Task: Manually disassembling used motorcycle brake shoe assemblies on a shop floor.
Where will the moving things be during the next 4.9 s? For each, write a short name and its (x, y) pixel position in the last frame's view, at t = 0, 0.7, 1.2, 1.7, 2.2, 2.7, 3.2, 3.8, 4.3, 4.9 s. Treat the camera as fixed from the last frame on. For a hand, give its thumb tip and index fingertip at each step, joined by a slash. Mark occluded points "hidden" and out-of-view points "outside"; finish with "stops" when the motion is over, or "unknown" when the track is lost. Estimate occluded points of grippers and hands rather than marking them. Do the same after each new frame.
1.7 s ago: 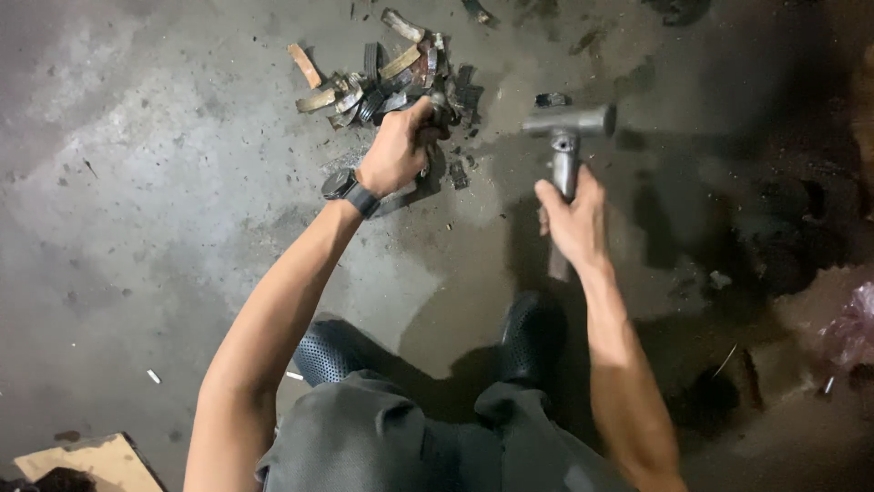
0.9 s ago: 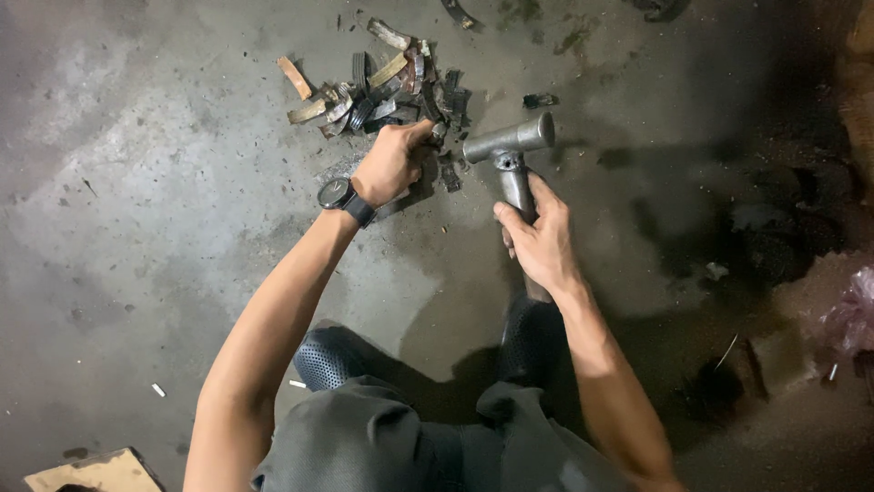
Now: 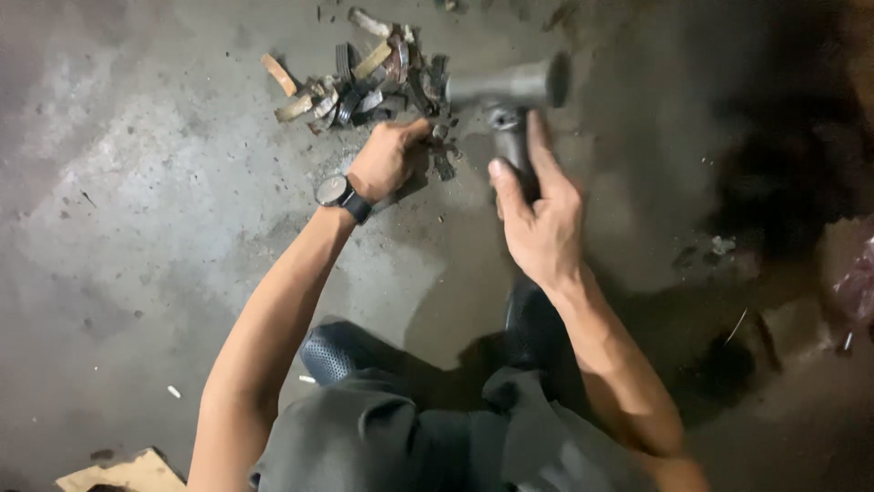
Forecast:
metal hammer: (511, 133) (480, 161) (486, 165) (485, 165) (487, 166) (468, 161) (476, 148) (506, 159) (516, 158) (518, 166)
steel chisel: (438, 134) (414, 124) (421, 135) (421, 136) (425, 138) (416, 146) (373, 113) (345, 123) (307, 151) (390, 120)
curved dark brake shoe: (383, 159) (383, 159) (383, 159) (383, 159) (383, 159) (383, 159) (383, 159) (383, 159) (367, 133) (394, 175)
left hand: (417, 148)/(422, 140) (402, 139)/(416, 131) (415, 148)/(415, 139) (406, 153)/(420, 139) (418, 153)/(417, 142) (408, 156)/(419, 142) (379, 131)/(389, 115) (364, 139)/(356, 135) (323, 149)/(318, 153) (395, 142)/(376, 138)
right hand: (497, 172)/(525, 115) (473, 195)/(497, 134) (478, 200)/(500, 144) (476, 201)/(497, 145) (480, 202)/(501, 144) (466, 194)/(484, 140) (472, 186)/(491, 127) (505, 189)/(508, 149) (389, 154)/(405, 140) (499, 186)/(527, 156)

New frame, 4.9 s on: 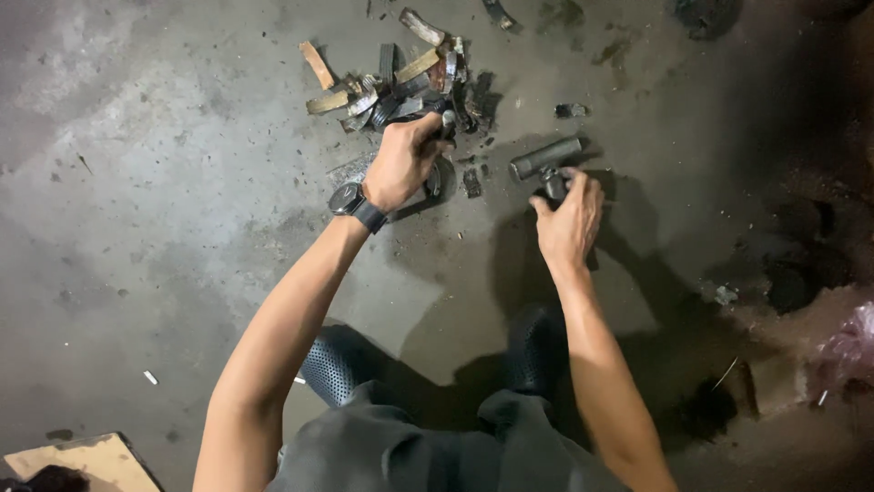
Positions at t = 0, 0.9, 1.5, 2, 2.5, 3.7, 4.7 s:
metal hammer: (554, 183) (551, 157) (490, 177) (574, 164) (584, 185) (591, 166) (587, 155)
steel chisel: (447, 123) (461, 137) (442, 160) (456, 210) (472, 270) stops
curved dark brake shoe: (437, 180) (437, 180) (437, 180) (437, 180) (436, 142) (358, 156) hidden
left hand: (442, 145)/(425, 139) (445, 154)/(449, 144) (425, 179)/(436, 160) (454, 221)/(446, 212) (433, 181)/(431, 168) (390, 163)/(384, 141) outside
right hand: (533, 201)/(566, 175) (540, 177)/(548, 137) (490, 195)/(496, 152) (562, 189)/(596, 149) (568, 193)/(595, 184) (579, 170)/(611, 160) (581, 157)/(607, 149)

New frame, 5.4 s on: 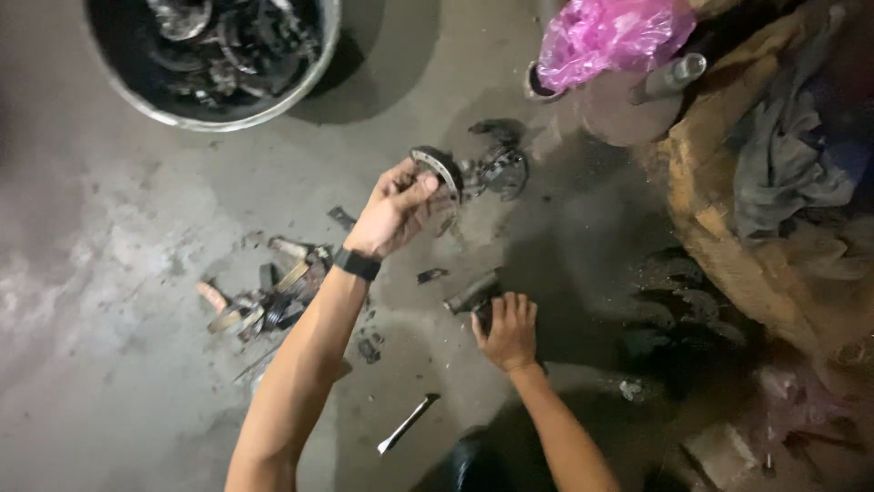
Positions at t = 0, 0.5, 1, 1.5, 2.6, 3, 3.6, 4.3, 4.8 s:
metal hammer: (482, 310) (508, 306) (358, 377) (279, 417) (266, 449) (267, 444) (292, 424) (328, 421) (272, 448)
curved brake shoe with silver rim: (440, 168) (266, 370) (297, 407) (294, 407) (296, 411) (299, 408) (296, 420) (292, 427) (286, 413)
left hand: (433, 181)/(442, 159) (263, 388)/(276, 365) (295, 425)/(290, 417) (286, 421)/(265, 407) (294, 424)/(276, 426) (297, 423)/(278, 427) (294, 432)/(271, 434) (286, 437)/(271, 433) (281, 429)/(265, 423)
right hand: (475, 316)/(496, 303) (501, 313)/(526, 293) (351, 397)/(354, 384) (284, 438)/(277, 394) (266, 461)/(258, 441) (267, 459)/(255, 437) (300, 433)/(290, 404) (332, 441)/(333, 400) (276, 467)/(267, 424)

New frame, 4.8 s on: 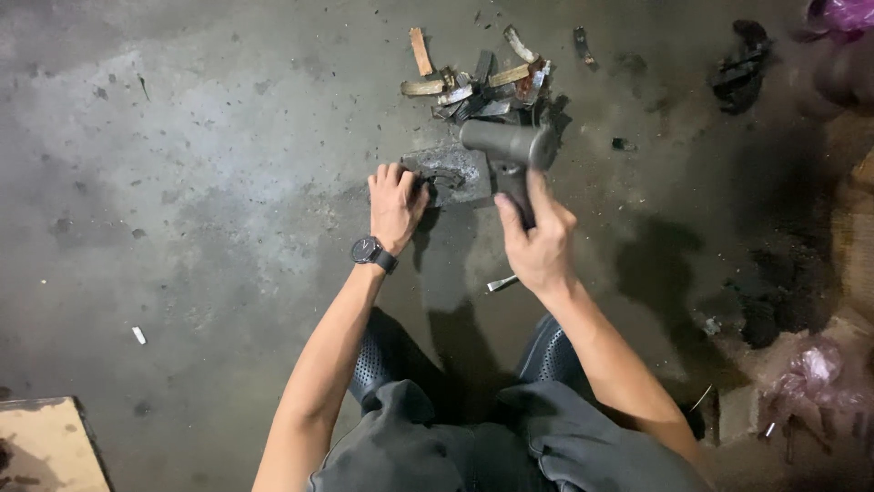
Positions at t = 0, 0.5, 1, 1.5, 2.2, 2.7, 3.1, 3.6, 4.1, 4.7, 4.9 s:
metal hammer: (512, 179) (501, 188) (494, 188) (489, 194) (508, 180) (668, 216) (668, 215) (654, 211) (650, 204) (655, 198) (553, 224)
curved brake shoe with silver rim: (438, 178) (437, 179) (437, 154) (440, 182) (444, 184) (478, 145) hidden hidden hidden hidden hidden
curved dark brake shoe: hidden hidden hidden hidden hidden hidden hidden (728, 101) (633, 168) (430, 192) (431, 191)
left hand: (424, 190)/(416, 176) (421, 186)/(416, 166) (437, 160)/(440, 146) (424, 184)/(445, 168) (439, 180)/(445, 169) (492, 159)/(474, 149) outside (715, 119)/(703, 102) (634, 172)/(601, 178) (412, 210)/(420, 185) (412, 212)/(403, 180)
right hand: (501, 198)/(525, 153) (496, 207)/(514, 172) (489, 212)/(508, 176) (486, 211)/(500, 177) (506, 199)/(524, 162) (655, 226)/(678, 230) (654, 223)/(678, 226) (643, 220)/(667, 216) (634, 219)/(664, 215) (647, 213)/(653, 220) (531, 256)/(537, 248)

